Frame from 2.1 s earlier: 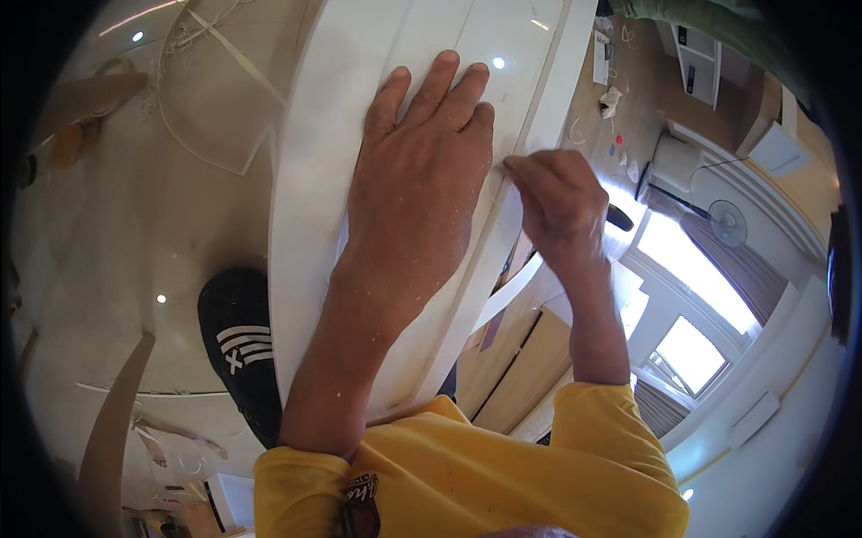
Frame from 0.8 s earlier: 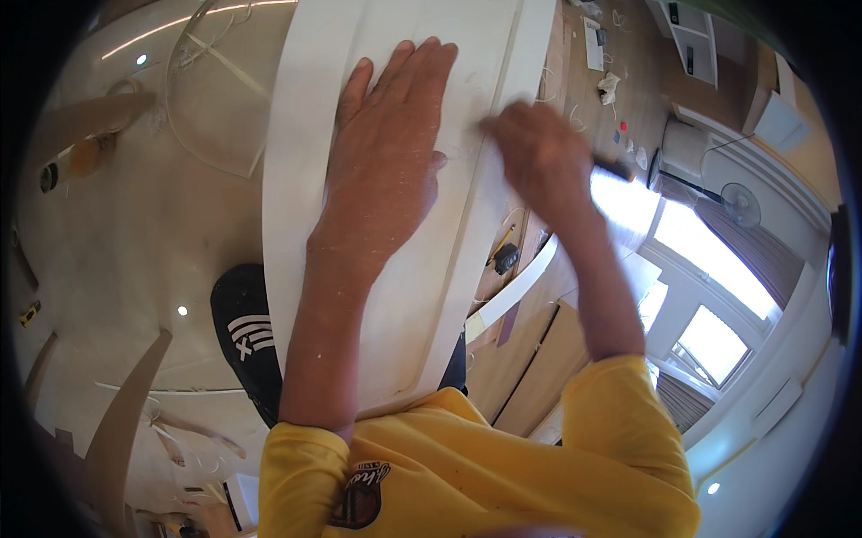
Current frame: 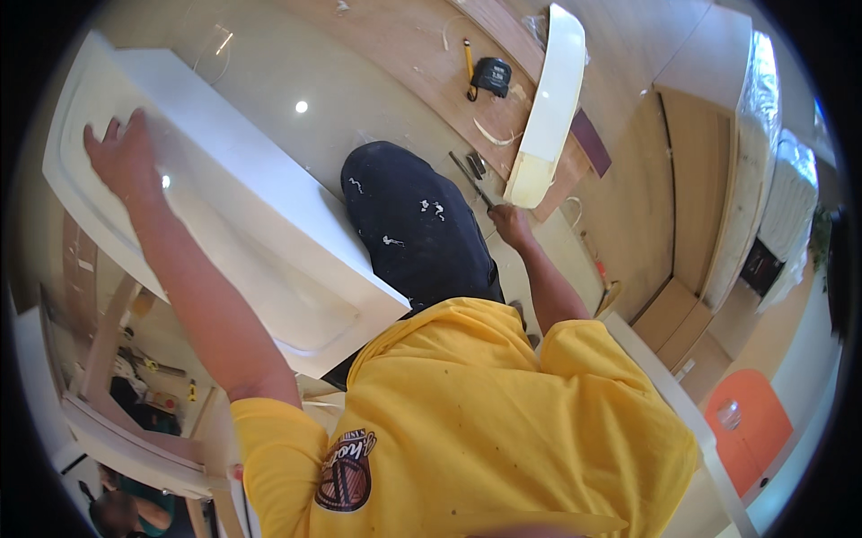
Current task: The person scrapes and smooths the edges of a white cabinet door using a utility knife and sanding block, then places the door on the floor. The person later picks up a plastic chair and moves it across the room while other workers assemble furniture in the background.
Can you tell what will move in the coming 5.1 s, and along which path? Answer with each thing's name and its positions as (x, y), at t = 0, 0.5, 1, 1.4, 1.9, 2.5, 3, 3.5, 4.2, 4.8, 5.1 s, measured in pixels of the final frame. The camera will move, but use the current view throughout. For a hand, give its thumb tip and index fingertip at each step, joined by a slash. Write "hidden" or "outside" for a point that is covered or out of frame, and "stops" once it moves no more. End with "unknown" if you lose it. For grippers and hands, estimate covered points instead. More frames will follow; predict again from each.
white cabinet door (drawer front): (202, 208) (192, 228) (179, 209) (164, 220) (153, 220) (148, 220) (139, 217) (141, 214) (134, 217) (138, 212) (137, 210)
black-handled utility knife: (512, 229) (508, 188) (510, 196) stops
small dark sanding block: (475, 164) (476, 163) (411, 112) (140, 112) (141, 101) (142, 64) (144, 55) (123, 46) (145, 48) (113, 57) (111, 53)
left hand: (140, 105)/(105, 117) (115, 124)/(104, 119) (156, 150)/(136, 138) (159, 138)/(140, 124) (149, 139)/(133, 127) stops
right hand: (491, 213)/(493, 212) (473, 171)/(483, 164) (420, 82)/(426, 97) (133, 108)/(145, 76) (133, 92)/(151, 70) (119, 66)/(144, 34) (119, 56)/(141, 30) (108, 55)/(130, 24) (103, 56)/(125, 24) (99, 68)/(124, 37) (97, 64)/(119, 32)

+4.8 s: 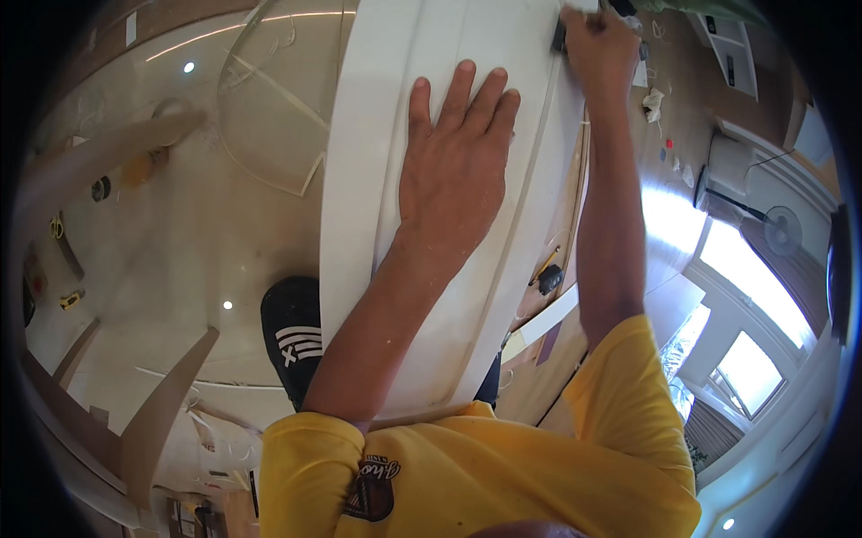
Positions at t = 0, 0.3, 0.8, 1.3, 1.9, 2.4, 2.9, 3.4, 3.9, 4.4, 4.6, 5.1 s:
white cabinet door (drawer front): (448, 175) (450, 172) (450, 173) hidden hidden (451, 176) (477, 208) (423, 178) (444, 255) (444, 255) (436, 215) (440, 171)
small dark sanding block: (563, 35) (564, 28) (559, 57) (548, 111) (564, 39) (562, 32) (565, 309) (506, 336) (521, 325) (533, 311) (583, 245) outside
right hand: (555, 15)/(572, 37) (557, 9)/(578, 29) (559, 32)/(574, 51) (550, 59)/(567, 78) (560, 17)/(576, 41) (569, 19)/(579, 36) (580, 282)/(571, 288) (514, 317)/(510, 326) (533, 310)/(526, 316) (544, 296)/(537, 293) (570, 238)/(573, 230) outside

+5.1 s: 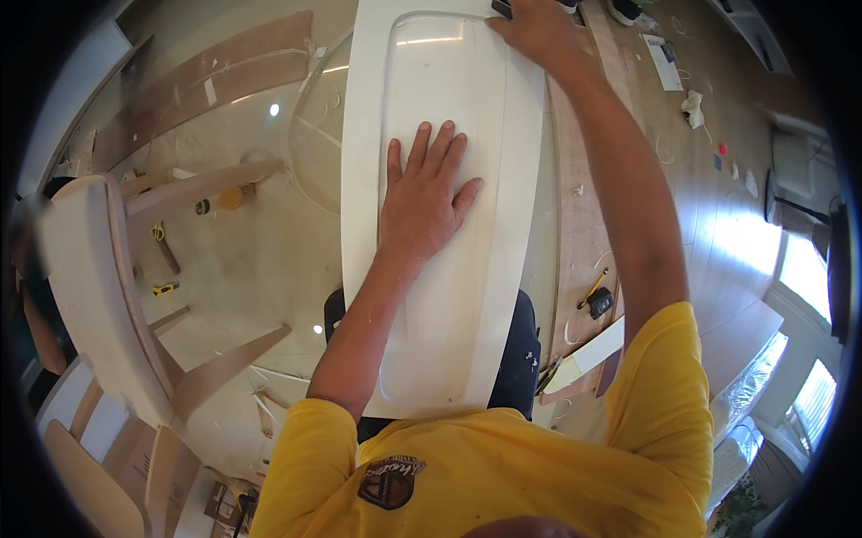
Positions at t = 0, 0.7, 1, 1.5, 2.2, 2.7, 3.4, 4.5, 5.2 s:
white cabinet door (drawer front): (438, 195) (440, 201) (437, 216) (435, 241) (437, 252) (431, 250) (480, 126) (508, 28) (508, 28)
small dark sanding block: (502, 8) (555, 98) (548, 317) (450, 350) (590, 375) (488, 384) (555, 289) (569, 262) (488, 381)
white rectangular laminate strip: hidden hidden hidden hidden (626, 239) (601, 291) stops
left hand: (474, 182)/(458, 138) (490, 167)/(464, 121) (469, 251)/(427, 204) (416, 322)/(378, 295) (348, 339)/(333, 315) (368, 352)/(369, 336) (417, 260)/(413, 249) (446, 296)/(445, 283) (329, 388)/(327, 379)
right hand: (495, 17)/(507, 7) (544, 81)/(549, 77) (533, 305)/(535, 303) (437, 356)/(462, 330) (575, 371)/(585, 356) (467, 387)/(472, 374) (538, 284)/(548, 263) (563, 249)/(563, 239) (491, 377)/(499, 371)

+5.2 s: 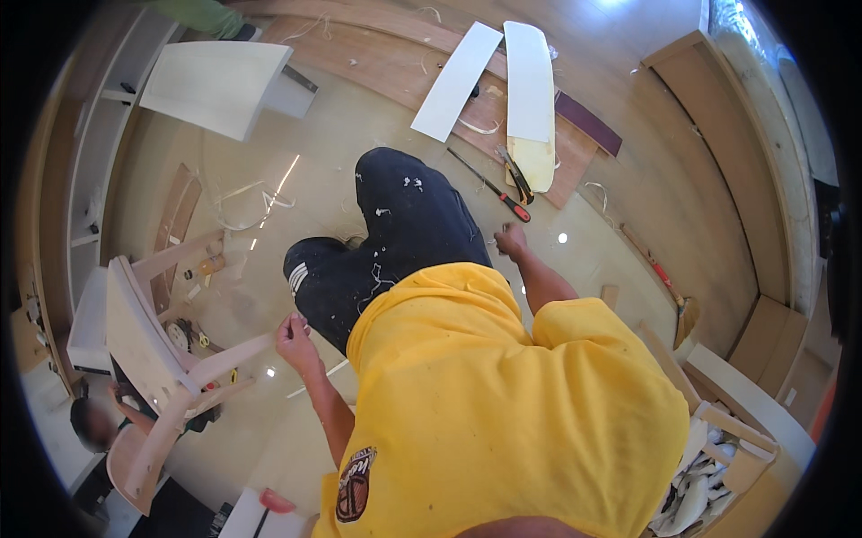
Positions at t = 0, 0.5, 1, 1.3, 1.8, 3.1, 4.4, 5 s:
left hand: (292, 316)/(295, 315) (266, 285)/(250, 280) (284, 282)/(270, 270) (294, 296)/(282, 287) (345, 315)/(342, 317) (494, 493)/(482, 476) (428, 535)/(442, 520) (379, 536)/(388, 527)
right hand: (495, 235)/(503, 226) (463, 208)/(463, 184) (478, 211)/(476, 169) (469, 196)/(470, 170) (432, 314)/(429, 290) (456, 190)/(456, 168) (182, 491)/(170, 474) (159, 447)/(153, 442)

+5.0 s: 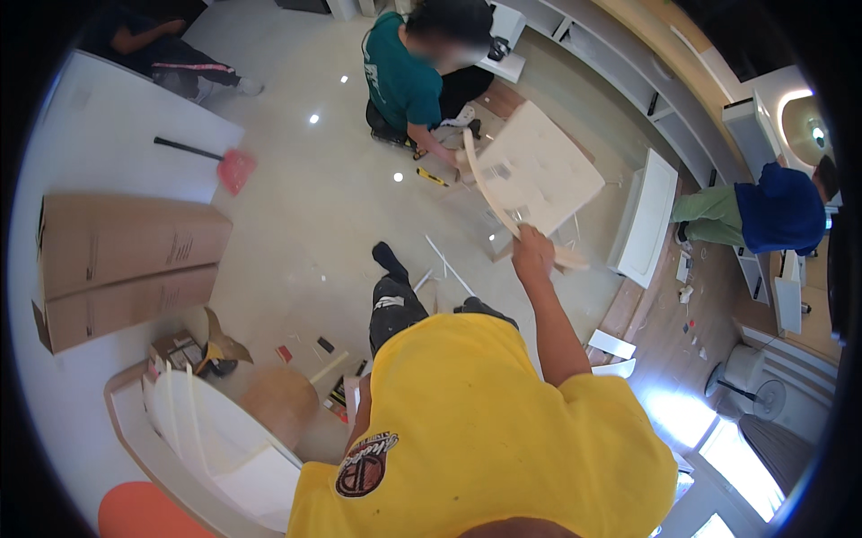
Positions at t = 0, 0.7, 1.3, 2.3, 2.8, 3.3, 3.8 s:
left hand: (378, 369)/(379, 369) (295, 234)/(295, 236) (269, 137)/(277, 145) (224, 311)/(233, 300) (279, 250)/(290, 252) (288, 145)/(295, 155) (310, 165)/(322, 171)
right hand: (517, 238)/(520, 230) (534, 258)/(540, 247) (501, 161)/(508, 159) (339, 98)/(351, 100) (309, 87)/(315, 85) (252, 89)/(257, 89) (253, 116)/(257, 116)

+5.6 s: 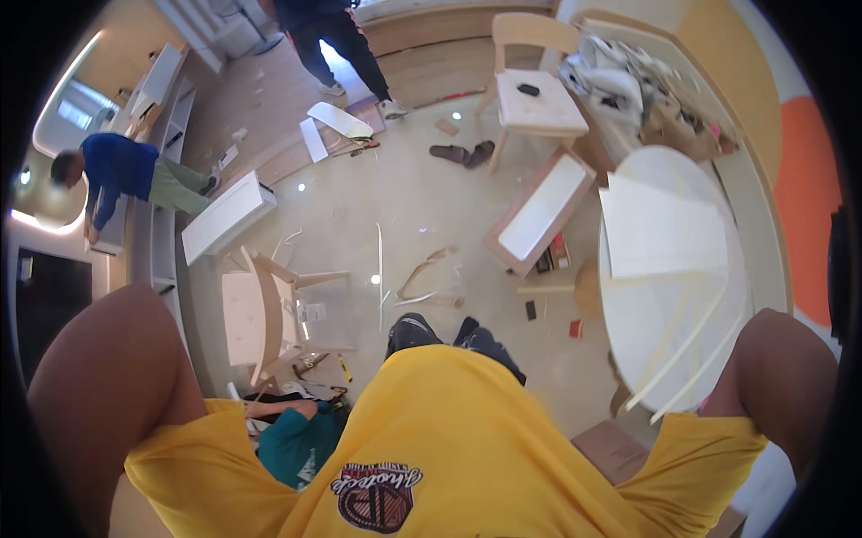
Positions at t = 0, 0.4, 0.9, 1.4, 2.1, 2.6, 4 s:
small black handheld device: (528, 90) (528, 90) (528, 90) (528, 90) (530, 101) (433, 92) (165, 188)
right hand: outside (554, 182)/(473, 98) outside (514, 158)/(518, 165) (535, 126)/(552, 122) (446, 118)/(450, 119) (204, 183)/(203, 189)

